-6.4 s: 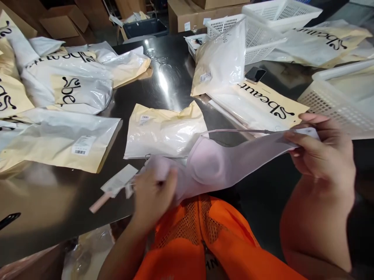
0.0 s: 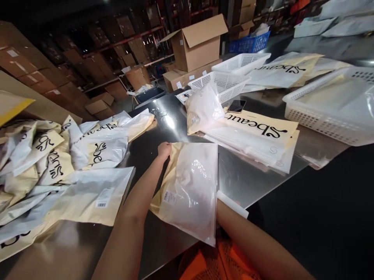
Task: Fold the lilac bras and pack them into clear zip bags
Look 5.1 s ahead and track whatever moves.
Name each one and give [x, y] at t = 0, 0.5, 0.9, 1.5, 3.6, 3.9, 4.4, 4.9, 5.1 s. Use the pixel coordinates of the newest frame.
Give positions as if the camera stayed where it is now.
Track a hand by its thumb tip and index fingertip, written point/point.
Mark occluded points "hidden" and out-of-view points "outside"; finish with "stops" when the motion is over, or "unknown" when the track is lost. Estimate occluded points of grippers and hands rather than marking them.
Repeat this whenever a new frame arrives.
clear zip bag with cream band: [188, 189] [189, 187] [184, 175] [179, 175] [177, 202] [185, 202] hidden hidden hidden
clear zip bag with cream band: [91, 196] [91, 196] [91, 196] [91, 196] [91, 196] [91, 196] [91, 196] [91, 196] [98, 189]
left hand: [174, 142]/[172, 144] [173, 138]/[172, 139] [190, 203]/[188, 203] [165, 210]/[164, 206] unknown

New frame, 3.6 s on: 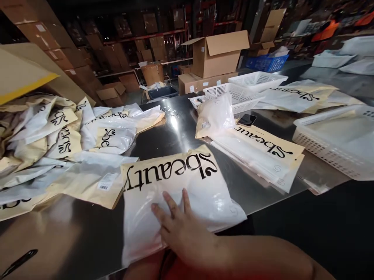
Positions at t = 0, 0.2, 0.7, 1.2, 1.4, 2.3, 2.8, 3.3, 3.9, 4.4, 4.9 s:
clear zip bag with cream band: [178, 198] [185, 200] hidden hidden hidden [330, 89] stops
lilac bra: hidden hidden hidden hidden hidden hidden hidden hidden [204, 179] [209, 179] [214, 180]
clear zip bag with cream band: [96, 177] [96, 177] [96, 177] [96, 177] [104, 172] [178, 184] [176, 179] [196, 179] [205, 182] [206, 184] [203, 181]
right hand: [163, 238]/[160, 232] [172, 245]/[169, 239] unknown

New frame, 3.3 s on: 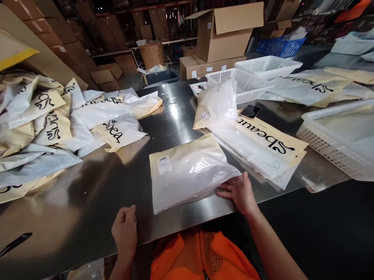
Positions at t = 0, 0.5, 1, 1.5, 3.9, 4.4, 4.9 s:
lilac bra: hidden [199, 172] [204, 173] [210, 174] hidden hidden [170, 193]
clear zip bag with cream band: [190, 173] [200, 178] [205, 181] [202, 178] [181, 166] [184, 169] [145, 172]
left hand: [137, 203]/[134, 217] [183, 163]/[182, 167] [207, 168]/[205, 172] [191, 162]/[194, 160] [150, 172]/[161, 169] [202, 178]/[194, 162] [137, 185]/[137, 185]
right hand: [231, 172]/[228, 176] [228, 175]/[238, 168] [201, 184]/[200, 179] [225, 189]/[219, 188] unknown

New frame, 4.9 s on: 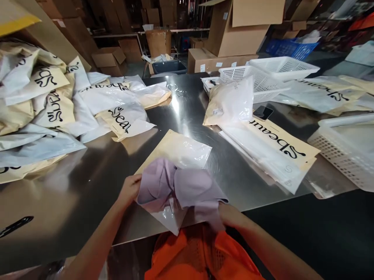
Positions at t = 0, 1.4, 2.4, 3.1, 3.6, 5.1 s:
lilac bra: [180, 189] [174, 161] [172, 180] [169, 173] [164, 184] [171, 184]
left hand: [147, 179]/[146, 179] [119, 172]/[116, 168] [142, 196]/[137, 209] [148, 203]/[144, 200] [146, 204]/[153, 197] [171, 166]/[168, 170]

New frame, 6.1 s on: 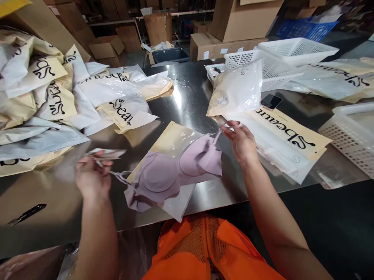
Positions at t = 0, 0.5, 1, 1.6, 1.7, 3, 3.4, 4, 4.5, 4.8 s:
lilac bra: [177, 171] [177, 167] [182, 168] [184, 168] [184, 166] [181, 166] [179, 175] [182, 171] [174, 175] [176, 173]
left hand: [96, 158]/[95, 159] [143, 185]/[133, 201] [138, 178]/[133, 181] [159, 160]/[153, 168] [157, 160]/[152, 168] [112, 179]/[115, 177] unknown
right hand: [235, 123]/[231, 126] [212, 159]/[216, 155] [254, 156]/[254, 154] [155, 172]/[161, 171] [159, 174]/[159, 173] [252, 160]/[256, 164] [267, 166]/[275, 169] [267, 154]/[285, 147] [190, 160]/[192, 136] [190, 156]/[186, 147]

